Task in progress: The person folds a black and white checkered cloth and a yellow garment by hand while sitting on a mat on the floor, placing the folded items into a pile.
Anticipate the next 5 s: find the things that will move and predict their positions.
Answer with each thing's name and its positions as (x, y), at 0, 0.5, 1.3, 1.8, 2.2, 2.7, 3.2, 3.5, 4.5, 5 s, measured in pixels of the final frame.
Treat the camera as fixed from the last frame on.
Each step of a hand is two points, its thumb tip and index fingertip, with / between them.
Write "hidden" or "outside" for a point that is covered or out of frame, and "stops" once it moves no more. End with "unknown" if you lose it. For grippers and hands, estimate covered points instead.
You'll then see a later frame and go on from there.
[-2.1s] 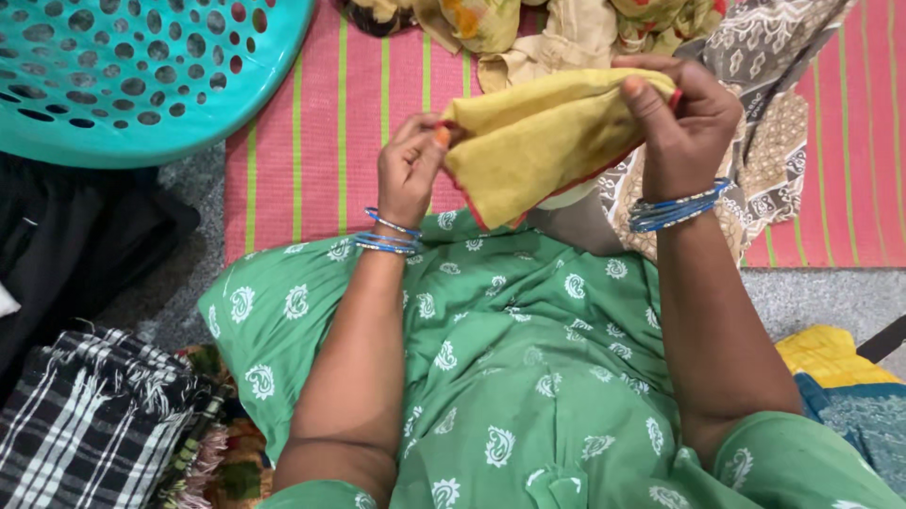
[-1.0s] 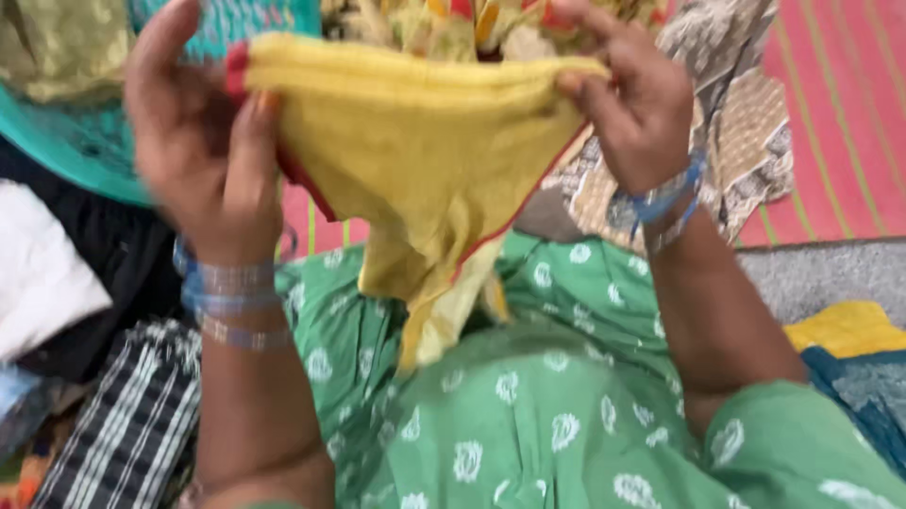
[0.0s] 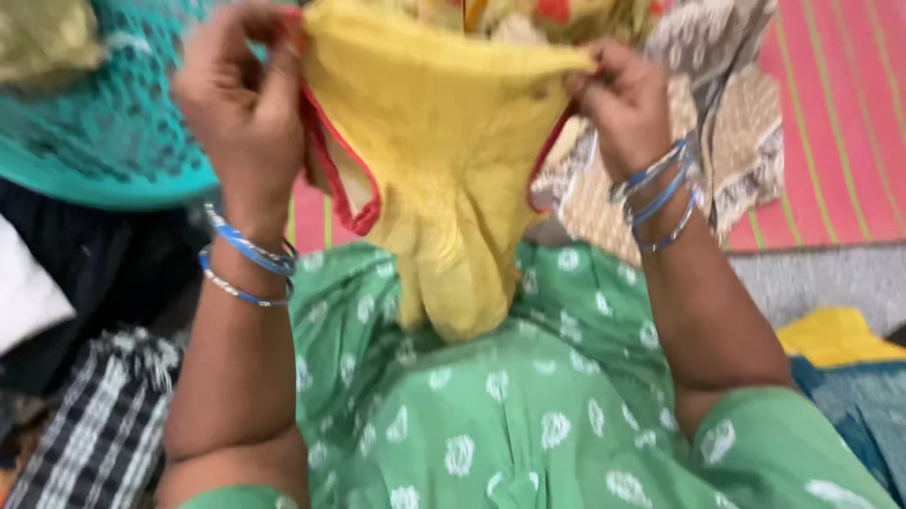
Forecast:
yellow blouse with red trim: (439, 156) (436, 50) (342, 162) (341, 168) (337, 171) (330, 163) (333, 155) (339, 148) (329, 159) (324, 159)
left hand: (279, 31)/(276, 26) outside (382, 188)/(380, 179) (432, 179)/(427, 167) (422, 187)/(416, 169) (415, 165)/(407, 144) (290, 116)/(284, 107) (272, 113)/(264, 101) (414, 166)/(419, 137) (417, 170)/(425, 139)
right hand: (571, 82)/(564, 80) (531, 103)/(536, 71) (462, 174)/(462, 156) (469, 168)/(478, 136) (481, 177)/(491, 149) (454, 152)/(458, 150) (450, 191)/(448, 170) (461, 168)/(462, 165) (444, 166)/(445, 156) (438, 166)/(442, 136)

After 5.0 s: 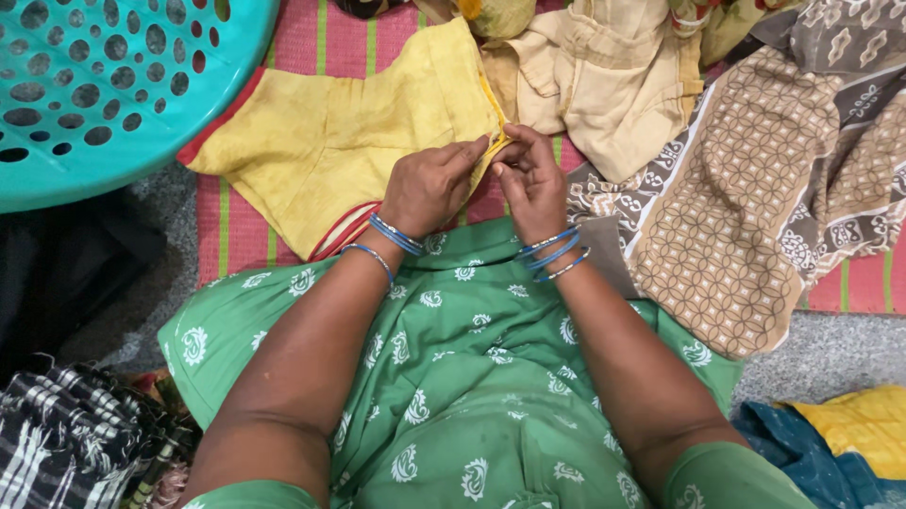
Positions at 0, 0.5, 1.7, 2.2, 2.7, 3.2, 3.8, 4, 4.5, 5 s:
yellow blouse with red trim: (354, 139) (349, 140) (343, 142) (392, 138) (497, 132) (497, 181) (468, 48) (462, 138) (449, 129) (459, 126)
beige garment: (606, 85) (606, 85) (705, 56) (722, 54) stops
left hand: (472, 170)/(491, 135) (460, 157)/(461, 126) (457, 150)/(456, 133) (451, 194)/(387, 130) (385, 168)/(385, 160) (321, 101)/(319, 93) (341, 131)/(347, 126) (394, 244)/(395, 238) (424, 206)/(421, 205) (312, 147)/(292, 134)
right hand: (496, 166)/(509, 128) (509, 160)/(517, 125) (601, 108)/(657, 28) (526, 93)/(520, 75) (634, 101)/(637, 76) (704, 134)/(694, 114) (679, 79)/(666, 45) (645, 151)/(629, 125) (572, 181)/(562, 158) (428, 243)/(419, 223)

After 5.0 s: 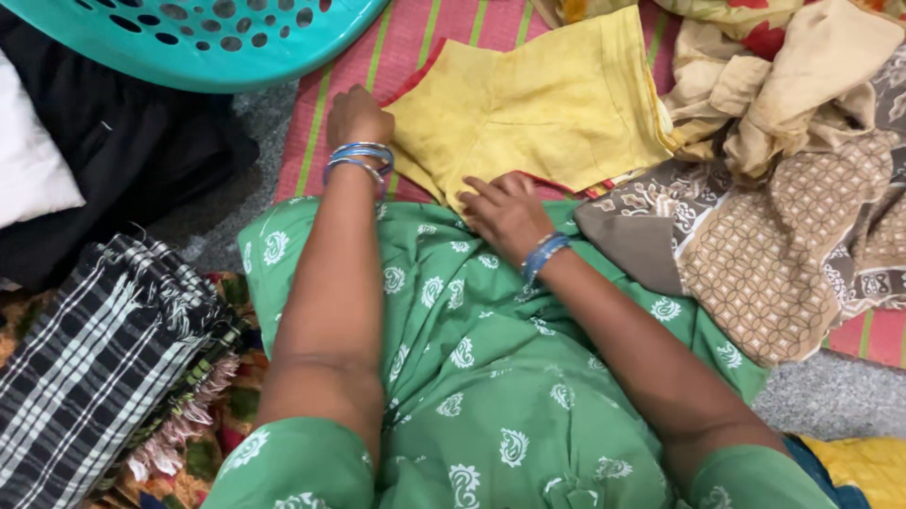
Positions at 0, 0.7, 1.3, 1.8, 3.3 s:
yellow blouse with red trim: (521, 116) (530, 121) (521, 130) (532, 131) (505, 125)
left hand: (379, 116)/(362, 101) (386, 118)/(367, 107) (382, 126)/(375, 119) (427, 132)/(418, 108) (479, 237)/(481, 145)
right hand: (476, 217)/(472, 197) (506, 220)/(499, 206) (511, 226)/(506, 212) (510, 206)/(511, 197) (480, 149)/(477, 110)

